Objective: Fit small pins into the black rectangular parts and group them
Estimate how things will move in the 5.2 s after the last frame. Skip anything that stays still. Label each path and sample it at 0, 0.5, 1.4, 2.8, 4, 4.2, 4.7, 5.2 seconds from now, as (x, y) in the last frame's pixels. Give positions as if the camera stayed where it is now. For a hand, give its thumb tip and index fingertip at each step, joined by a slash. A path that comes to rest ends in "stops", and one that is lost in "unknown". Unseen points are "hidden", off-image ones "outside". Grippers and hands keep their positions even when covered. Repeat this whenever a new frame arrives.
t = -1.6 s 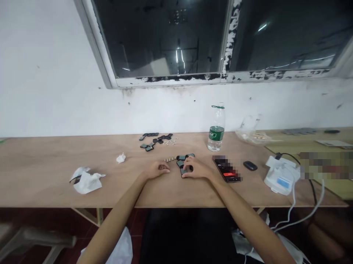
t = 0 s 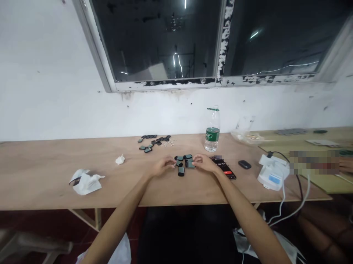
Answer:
black rectangular part: (188, 156) (188, 156) (188, 156) hidden (188, 157) (188, 157) (195, 157) (195, 155)
left hand: (176, 165)/(177, 164) (189, 160)/(191, 159) (175, 154)/(174, 155) (185, 160)/(185, 158) (170, 159)/(169, 157) (171, 162)/(168, 159) (167, 163)/(165, 160) (166, 158)/(165, 157)
right hand: (191, 164)/(194, 162) (193, 156)/(192, 156) (195, 166)/(195, 166) (186, 156)/(188, 156) (194, 158)/(190, 157) (193, 158)/(188, 156) (196, 158)/(196, 158) (196, 157)/(196, 154)

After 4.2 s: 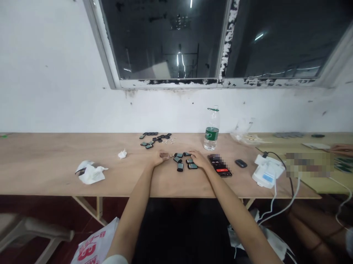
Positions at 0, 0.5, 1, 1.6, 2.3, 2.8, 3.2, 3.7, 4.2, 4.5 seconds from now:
black rectangular part: (187, 154) (194, 155) (194, 152) (188, 152) (187, 153) (189, 151) (189, 155) stops
left hand: (170, 158)/(168, 155) (167, 158)/(165, 156) (166, 154)/(165, 153) (183, 152)/(186, 151) (186, 155)/(184, 151) (181, 151)/(180, 149) (178, 159)/(177, 160) (175, 155)/(176, 155) (170, 158)/(169, 156) (173, 153)/(172, 153)
right hand: (192, 155)/(187, 153) (195, 156)/(194, 155) (195, 154)/(195, 151) (187, 152)/(189, 150) (187, 153)/(187, 151) (190, 152)/(190, 150) (192, 152)/(189, 151) (184, 158)/(183, 160) (181, 168)/(179, 166) (179, 166)/(177, 164)

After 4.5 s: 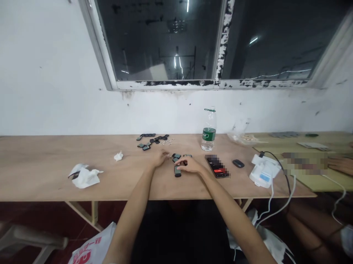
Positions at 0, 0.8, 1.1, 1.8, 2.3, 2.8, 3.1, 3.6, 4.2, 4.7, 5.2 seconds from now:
black rectangular part: (178, 171) (184, 154) (183, 154) (183, 154) (182, 153) (182, 153) (182, 152) (182, 153) (183, 154) (182, 156) (187, 156)
left hand: (170, 154)/(170, 154) (181, 155)/(183, 152) (180, 155)/(182, 152) (179, 155)/(180, 154) (179, 151)/(179, 151) (179, 151)/(177, 151) (179, 150)/(178, 151) (178, 150)/(177, 147) (181, 154)/(181, 151) (182, 159)/(182, 154) (179, 166)/(178, 162)
right hand: (177, 168)/(174, 165) (185, 152)/(187, 150) (183, 152)/(185, 151) (183, 152)/(185, 152) (184, 151)/(185, 151) (184, 151)/(185, 151) (184, 151)/(185, 151) (184, 151)/(185, 151) (184, 152)/(184, 151) (182, 155)/(182, 154) (186, 154)/(184, 156)

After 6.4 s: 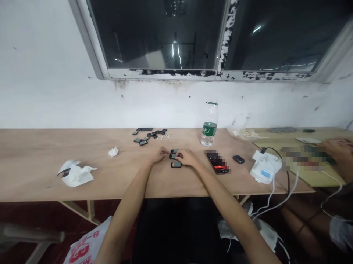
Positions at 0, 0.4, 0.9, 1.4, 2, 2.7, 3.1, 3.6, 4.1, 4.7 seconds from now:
black rectangular part: (174, 156) (174, 156) (176, 152) (178, 149) (177, 150) (177, 157) stops
left hand: (168, 155)/(169, 154) (169, 156)/(168, 154) (169, 151)/(169, 147) (174, 149)/(176, 148) (175, 152)/(175, 148) (177, 158)/(175, 154) (172, 152)/(171, 151) (171, 151)/(173, 150) (174, 149)/(176, 149) (175, 152)/(173, 149)
right hand: (176, 158)/(176, 158) (176, 160)/(175, 157) (179, 152)/(178, 150) (178, 150)/(180, 148) (178, 151)/(179, 150) (184, 149)/(179, 150) (178, 150)/(176, 150) (180, 148)/(179, 147) (177, 148)/(178, 148) (176, 151)/(175, 150)

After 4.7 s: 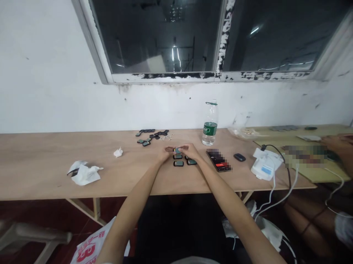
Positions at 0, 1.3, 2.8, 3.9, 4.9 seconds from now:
left hand: (177, 152)/(176, 149) (172, 150)/(173, 150) (181, 152)/(180, 148) (181, 149)/(182, 150) (178, 150)/(186, 147)
right hand: (178, 150)/(177, 149) (191, 151)/(190, 151) (184, 149)/(184, 147) (186, 150)/(185, 147) (186, 147)/(187, 146)

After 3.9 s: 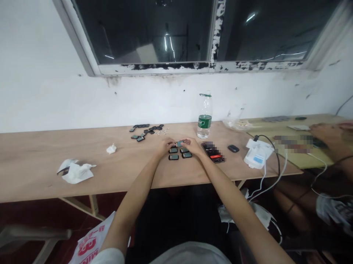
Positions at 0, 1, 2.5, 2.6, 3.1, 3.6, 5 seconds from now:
black rectangular part: (184, 150) (184, 150) (184, 150) (184, 150) (184, 149) (182, 144) (182, 143)
left hand: (175, 144)/(176, 144) (173, 145)/(180, 140) (166, 146)/(167, 147) (166, 146)/(167, 147) (166, 146)/(166, 145) (178, 146)/(182, 143) (178, 145)/(182, 143)
right hand: (180, 144)/(180, 141) (180, 141)/(182, 140) (186, 143)/(185, 141) (186, 144)/(185, 144) (183, 149)/(186, 147) (181, 143)/(183, 142) (181, 141)/(184, 141)

